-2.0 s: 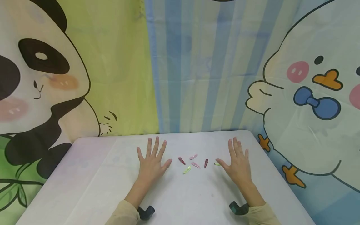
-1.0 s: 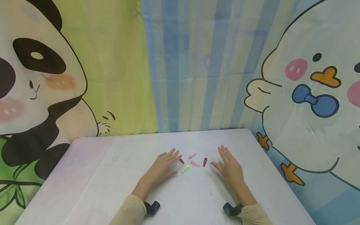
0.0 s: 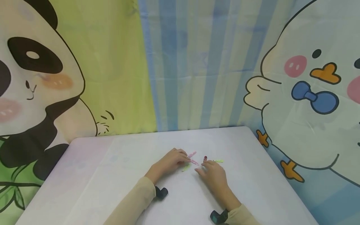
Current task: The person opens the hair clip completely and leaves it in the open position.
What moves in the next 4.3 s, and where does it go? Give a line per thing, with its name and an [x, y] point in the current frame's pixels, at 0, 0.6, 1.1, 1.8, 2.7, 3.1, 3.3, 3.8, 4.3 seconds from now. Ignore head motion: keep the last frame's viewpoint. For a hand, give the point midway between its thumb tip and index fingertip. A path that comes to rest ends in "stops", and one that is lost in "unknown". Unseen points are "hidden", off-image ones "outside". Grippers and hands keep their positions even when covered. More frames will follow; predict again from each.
right hand: [198, 168] [186, 174] [184, 172] [184, 171] [186, 171] [188, 171] [188, 171] [188, 169] [187, 167]

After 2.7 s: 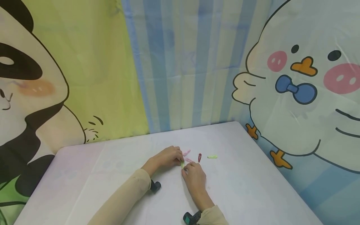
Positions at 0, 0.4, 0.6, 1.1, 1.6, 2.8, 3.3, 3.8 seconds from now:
right hand: [182, 170] [184, 170] [184, 170] [184, 168] [183, 166] [183, 164] [185, 164] [186, 163]

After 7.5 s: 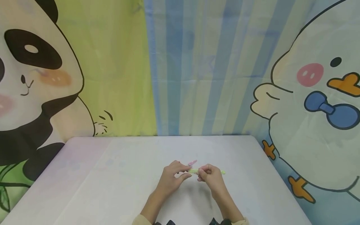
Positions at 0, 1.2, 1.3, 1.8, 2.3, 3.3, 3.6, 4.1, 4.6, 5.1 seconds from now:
light green hair clip: [193, 171] [192, 170] [192, 170] [192, 171] [192, 172] [192, 176] [192, 177] [192, 178] stops
left hand: [190, 173] [188, 173] [188, 173] [187, 173] [187, 174] [187, 178] [187, 179] stops
right hand: [197, 172] [194, 170] [194, 170] [194, 172] [194, 174] [195, 178] [196, 179] [196, 180] stops

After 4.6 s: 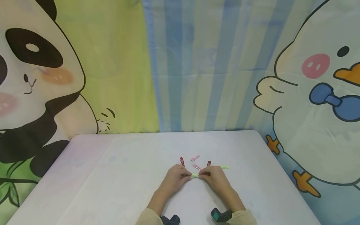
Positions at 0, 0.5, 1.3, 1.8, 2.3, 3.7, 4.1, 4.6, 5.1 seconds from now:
left hand: [190, 177] [190, 177] [190, 177] [189, 168] [194, 165] [195, 168] stops
right hand: [198, 176] [198, 178] [199, 178] [201, 171] [200, 169] [199, 171] [199, 170] [198, 169] [202, 170]

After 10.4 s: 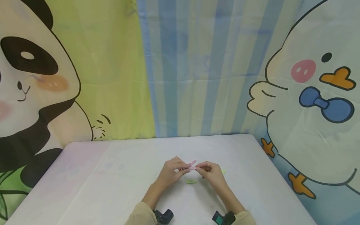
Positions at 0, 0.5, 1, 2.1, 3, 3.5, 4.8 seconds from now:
pink hair clip: [192, 168] [192, 167] [193, 166] [192, 169] [191, 174] stops
left hand: [189, 170] [187, 169] [188, 168] [187, 171] [186, 176] stops
right hand: [195, 168] [194, 169] [195, 168] [195, 171] [194, 175] stops

